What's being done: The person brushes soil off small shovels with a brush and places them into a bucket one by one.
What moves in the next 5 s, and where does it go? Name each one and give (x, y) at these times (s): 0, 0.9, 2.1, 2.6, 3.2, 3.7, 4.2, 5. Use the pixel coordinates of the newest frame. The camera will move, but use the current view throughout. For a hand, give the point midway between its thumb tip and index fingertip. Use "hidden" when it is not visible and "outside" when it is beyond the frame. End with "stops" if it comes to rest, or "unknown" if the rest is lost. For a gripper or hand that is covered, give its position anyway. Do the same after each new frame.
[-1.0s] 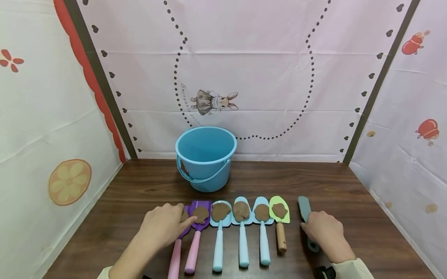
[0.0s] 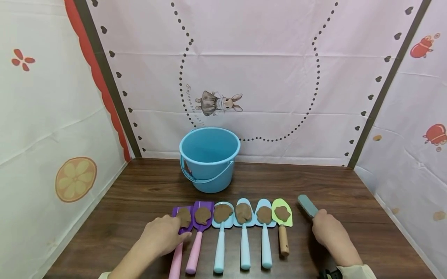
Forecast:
grey-green brush: (309, 208) (265, 188) (259, 187) (258, 185) (235, 194) (234, 194) (242, 185) (238, 189)
purple shovel with pink handle: (181, 237) (180, 236) (169, 232) (171, 224) (214, 196) (227, 178) (224, 188) (222, 187)
lump of brown soil: (184, 218) (182, 218) (178, 219) (185, 209) (237, 184) (241, 180) (243, 175) (240, 175)
left hand: (178, 231) (172, 242) (156, 239) (157, 232) (198, 196) (207, 195) (210, 191) (210, 189)
right hand: (310, 219) (265, 199) (257, 198) (256, 194) (236, 206) (234, 203) (242, 190) (237, 196)

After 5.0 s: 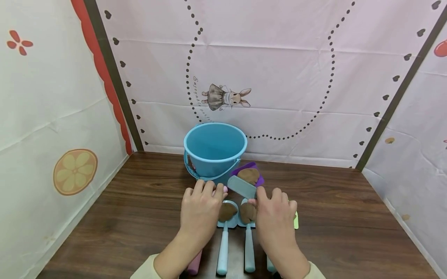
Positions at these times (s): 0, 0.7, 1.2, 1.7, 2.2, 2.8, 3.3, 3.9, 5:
grey-green brush: (245, 189) (255, 182) (247, 188) (271, 175) (251, 186) (242, 191) (265, 177) (262, 179) (274, 174)
lump of brown soil: (249, 175) (253, 172) (252, 176) (292, 173) (302, 195) stops
right hand: (244, 196) (254, 189) (246, 196) (268, 186) (252, 193) (244, 197) (263, 188) (260, 190) (273, 187)

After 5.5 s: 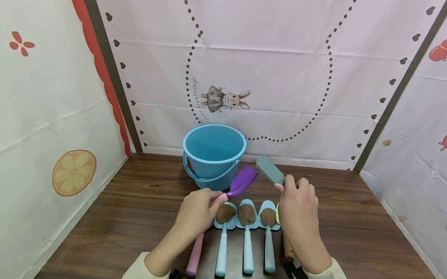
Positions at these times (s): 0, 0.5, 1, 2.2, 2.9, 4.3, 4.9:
grey-green brush: (273, 173) (265, 175) (237, 194) (262, 176) (250, 184) (281, 168) (279, 169)
right hand: (272, 187) (264, 189) (242, 203) (260, 189) (252, 194) (280, 182) (278, 182)

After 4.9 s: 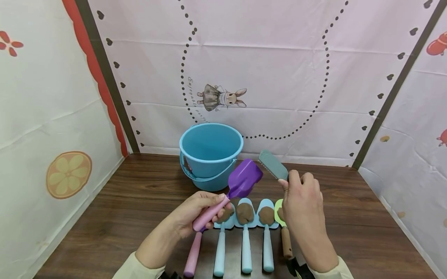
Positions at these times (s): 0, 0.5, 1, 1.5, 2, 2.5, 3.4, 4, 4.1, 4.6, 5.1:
grey-green brush: (276, 167) (272, 169) (267, 173) (268, 173) (268, 172) (267, 173) stops
purple shovel with pink handle: (232, 195) (208, 161) (204, 143) hidden hidden hidden (189, 150) stops
purple shovel with pink handle: (198, 236) (198, 236) (198, 236) (198, 236) (198, 236) (198, 236) (198, 236) (198, 236) (204, 232) (203, 230) (193, 221)
left hand: (218, 201) (193, 168) (184, 144) (191, 150) (199, 151) (208, 147) (215, 186) (195, 236) (193, 241) (186, 246) (175, 229)
right hand: (275, 181) (272, 184) (267, 187) (268, 187) (267, 187) stops

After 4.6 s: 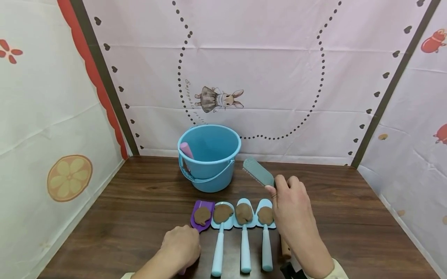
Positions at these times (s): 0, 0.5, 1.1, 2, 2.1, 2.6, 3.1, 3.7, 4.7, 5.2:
grey-green brush: (262, 175) (261, 175) (257, 176) (241, 189) (241, 188) (252, 183) (259, 178) (250, 184) (252, 183) (248, 186)
purple shovel with pink handle: (199, 230) (189, 222) (213, 210) (232, 173) (232, 173) (229, 181) (229, 182) (229, 185) (229, 187) (226, 189)
lump of brown soil: (202, 215) (197, 210) (228, 199) (246, 175) (247, 175) (250, 170) (251, 172) (251, 174) (258, 178) hidden
left hand: (185, 247) (174, 230) (196, 215) (210, 182) (212, 182) (216, 183) (216, 185) (218, 187) (214, 191) (213, 192)
right hand: (261, 188) (260, 188) (257, 190) (243, 200) (243, 200) (254, 189) (260, 187) (251, 192) (252, 192) (251, 196)

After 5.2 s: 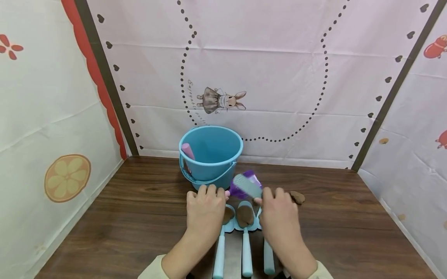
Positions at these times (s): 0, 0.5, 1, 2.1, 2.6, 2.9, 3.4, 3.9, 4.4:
grey-green brush: (251, 188) (275, 178) (257, 185) (278, 175) (276, 175) (274, 174) (262, 178) (249, 183) (266, 173)
left hand: (215, 194) (215, 193) (217, 194) (218, 192) (217, 191) (219, 191) (226, 194) stops
right hand: (254, 198) (271, 188) (258, 194) (278, 186) (275, 186) (274, 186) (262, 191) (252, 193) (265, 186)

